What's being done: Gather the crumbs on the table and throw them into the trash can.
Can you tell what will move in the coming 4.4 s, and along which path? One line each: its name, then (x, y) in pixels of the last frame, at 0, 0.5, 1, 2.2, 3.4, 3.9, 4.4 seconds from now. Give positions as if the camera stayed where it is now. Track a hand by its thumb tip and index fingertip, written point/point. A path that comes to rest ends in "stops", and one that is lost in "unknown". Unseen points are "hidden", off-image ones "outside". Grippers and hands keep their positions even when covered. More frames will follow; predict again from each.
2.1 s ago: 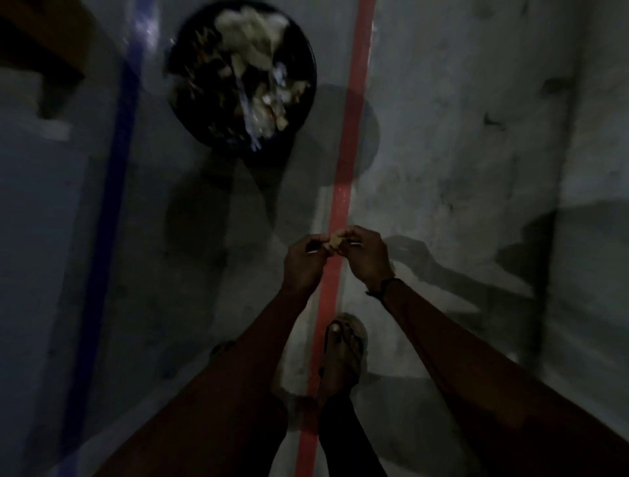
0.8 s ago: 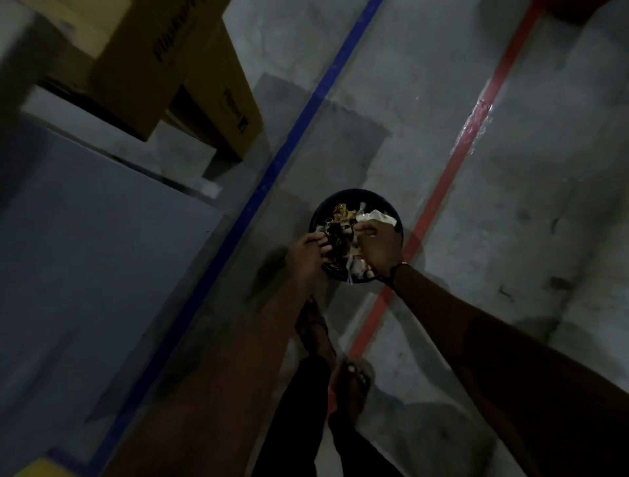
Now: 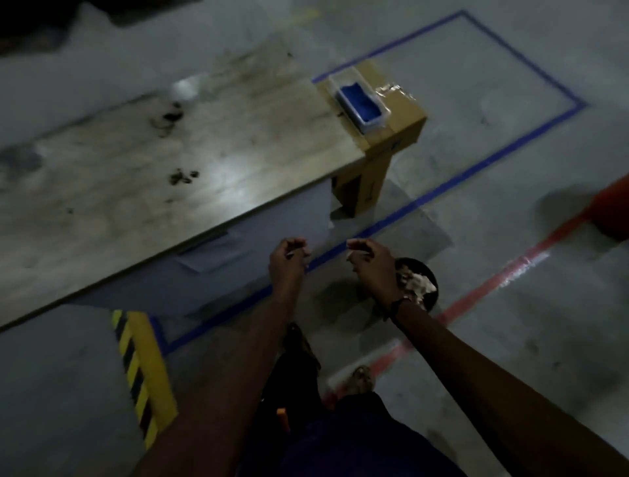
bunch of brown cardboard crumbs: (177, 148) (177, 148) (177, 148) (178, 131) (191, 154) (190, 152) (196, 166)
left hand: (300, 250)/(305, 244) (170, 215)/(155, 211) (167, 194)/(140, 184) (159, 119)/(152, 110) (179, 153)/(176, 145) (178, 151)/(176, 143) (183, 162)/(185, 156)
right hand: (351, 253)/(348, 244) (215, 209)/(225, 186) (182, 198)/(204, 162) (168, 109)/(172, 102) (190, 148)/(195, 141) (190, 140)/(183, 136) (196, 150)/(188, 146)

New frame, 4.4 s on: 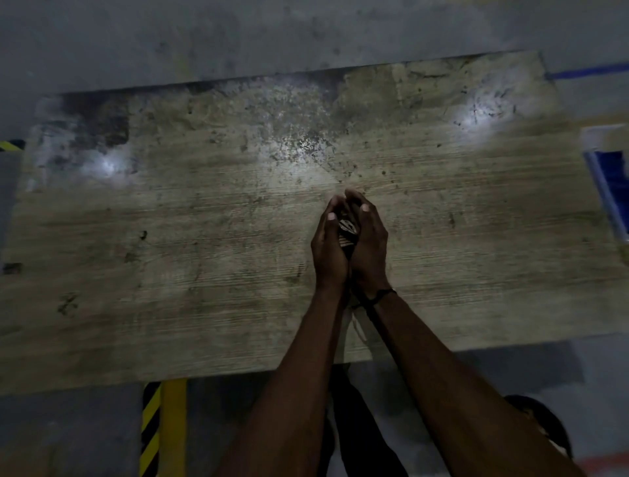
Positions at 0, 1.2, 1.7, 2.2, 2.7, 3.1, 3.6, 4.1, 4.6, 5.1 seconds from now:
bunch of brown cardboard crumbs: (347, 228) (538, 334) outside outside (579, 476) (549, 453) (547, 457) hidden hidden hidden
left hand: (333, 220)/(335, 205) (518, 294)/(531, 263) outside outside (582, 468)/(586, 464) (545, 447)/(544, 438) (534, 446)/(544, 441) outside outside (566, 401)/(568, 377)
right hand: (363, 211)/(351, 197) (604, 303)/(564, 259) outside outside outside/(603, 474) (558, 460)/(567, 455) (562, 475)/(571, 466) outside outside outside

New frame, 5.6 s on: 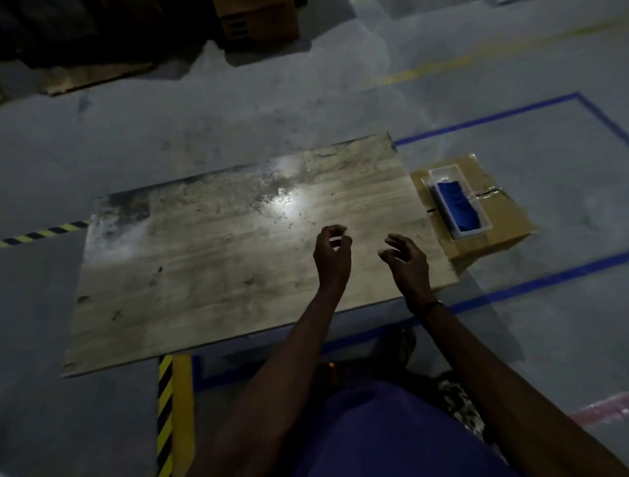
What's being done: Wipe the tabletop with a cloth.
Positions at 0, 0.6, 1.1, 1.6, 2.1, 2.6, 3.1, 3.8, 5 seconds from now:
blue cloth: (458, 206) (458, 206) (454, 206) (465, 195) (481, 155) (404, 187) (377, 216) (407, 214) (403, 245)
left hand: (343, 238)/(343, 233) (442, 182)/(441, 175) (444, 186)/(441, 180) (460, 174)/(456, 175) (476, 139)/(470, 137) (373, 184)/(374, 182) (323, 219)/(339, 210) (390, 213)/(373, 185) (353, 255)/(342, 239)
right hand: (381, 251)/(388, 235) (482, 200)/(486, 192) (458, 194)/(459, 188) (471, 180)/(476, 161) (491, 132)/(485, 125) (432, 159)/(430, 152) (413, 185)/(413, 184) (446, 197)/(433, 185) (377, 239)/(389, 219)

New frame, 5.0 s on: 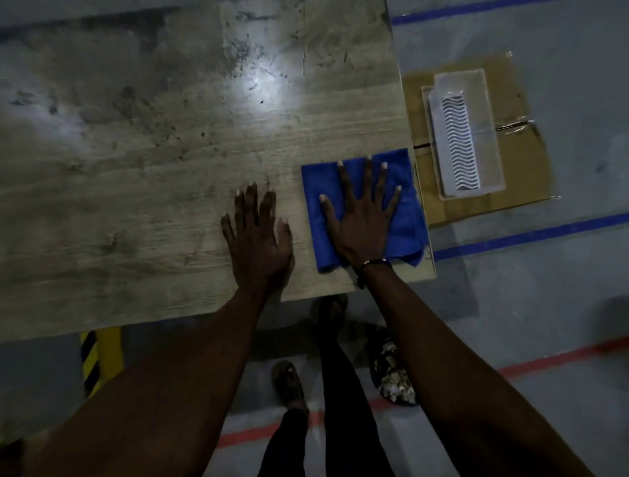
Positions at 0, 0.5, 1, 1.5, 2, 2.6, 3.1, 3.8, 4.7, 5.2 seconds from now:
blue cloth: (365, 209) (373, 209) (366, 208) (362, 220) (368, 240) (357, 230) (362, 145) (345, 86) (313, 33) (328, 62)
left hand: (281, 221)/(266, 190) (281, 221)/(267, 192) (282, 222)/(268, 192) (282, 221)/(267, 191) (283, 223)/(267, 191) (283, 215)/(264, 183) (263, 104)/(243, 76) stops
right hand: (325, 197)/(350, 164) (332, 195)/(360, 161) (318, 202)/(343, 163) (313, 217)/(336, 174) (320, 237)/(341, 194) (307, 229)/(325, 185) (313, 135)/(339, 96) (297, 79)/(321, 39) (261, 21)/outside (282, 61)/(299, 20)

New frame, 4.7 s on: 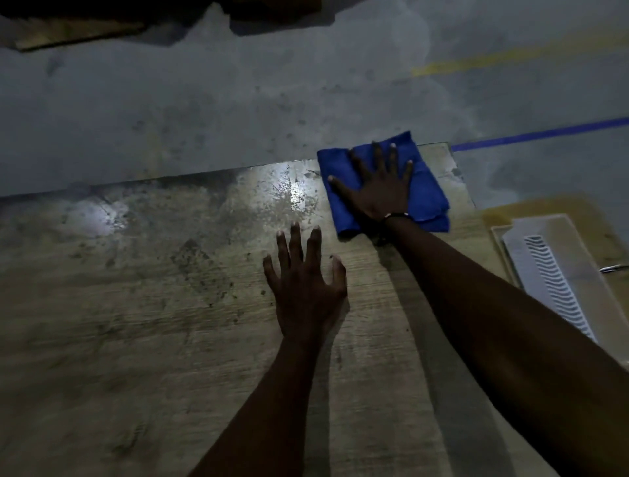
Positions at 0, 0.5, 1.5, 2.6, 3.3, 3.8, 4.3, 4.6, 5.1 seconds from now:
blue cloth: (382, 187) (402, 215) (464, 253) (416, 433) (344, 444) (356, 342) (371, 262) (324, 242) (264, 205)
left hand: (335, 260)/(312, 227) (335, 261)/(313, 229) (337, 261)/(314, 229) (248, 401)/(225, 355) (229, 409)/(205, 367) (237, 327)/(217, 292) (205, 267)/(183, 241) stops
right hand: (333, 180)/(353, 151) (353, 215)/(369, 177) (422, 241)/(444, 201) (345, 426)/(378, 361) (273, 443)/(305, 376) (293, 333)/(327, 284) (315, 242)/(354, 214) (273, 242)/(298, 201) (212, 206)/(238, 173)

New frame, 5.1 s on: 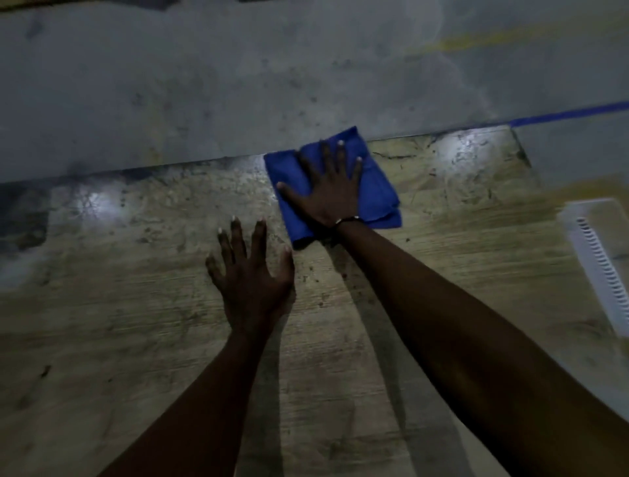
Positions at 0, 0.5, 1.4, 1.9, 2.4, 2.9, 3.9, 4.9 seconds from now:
blue cloth: (331, 188) (441, 200) (407, 278) (436, 359) (406, 427) outside (262, 343) (256, 242)
left hand: (284, 251)/(257, 221) (285, 252)/(257, 222) (284, 253)/(258, 224) (285, 255)/(261, 227) (266, 312)/(248, 274) (159, 456)/(138, 404) (159, 299)/(142, 263) (161, 291)/(139, 256)
right hand: (282, 188)/(302, 154) (388, 184)/(417, 157) (353, 272)/(375, 228) (374, 349)/(396, 299) (342, 417)/(365, 358) outside/(244, 423) (199, 344)/(231, 290) (205, 236)/(236, 196)

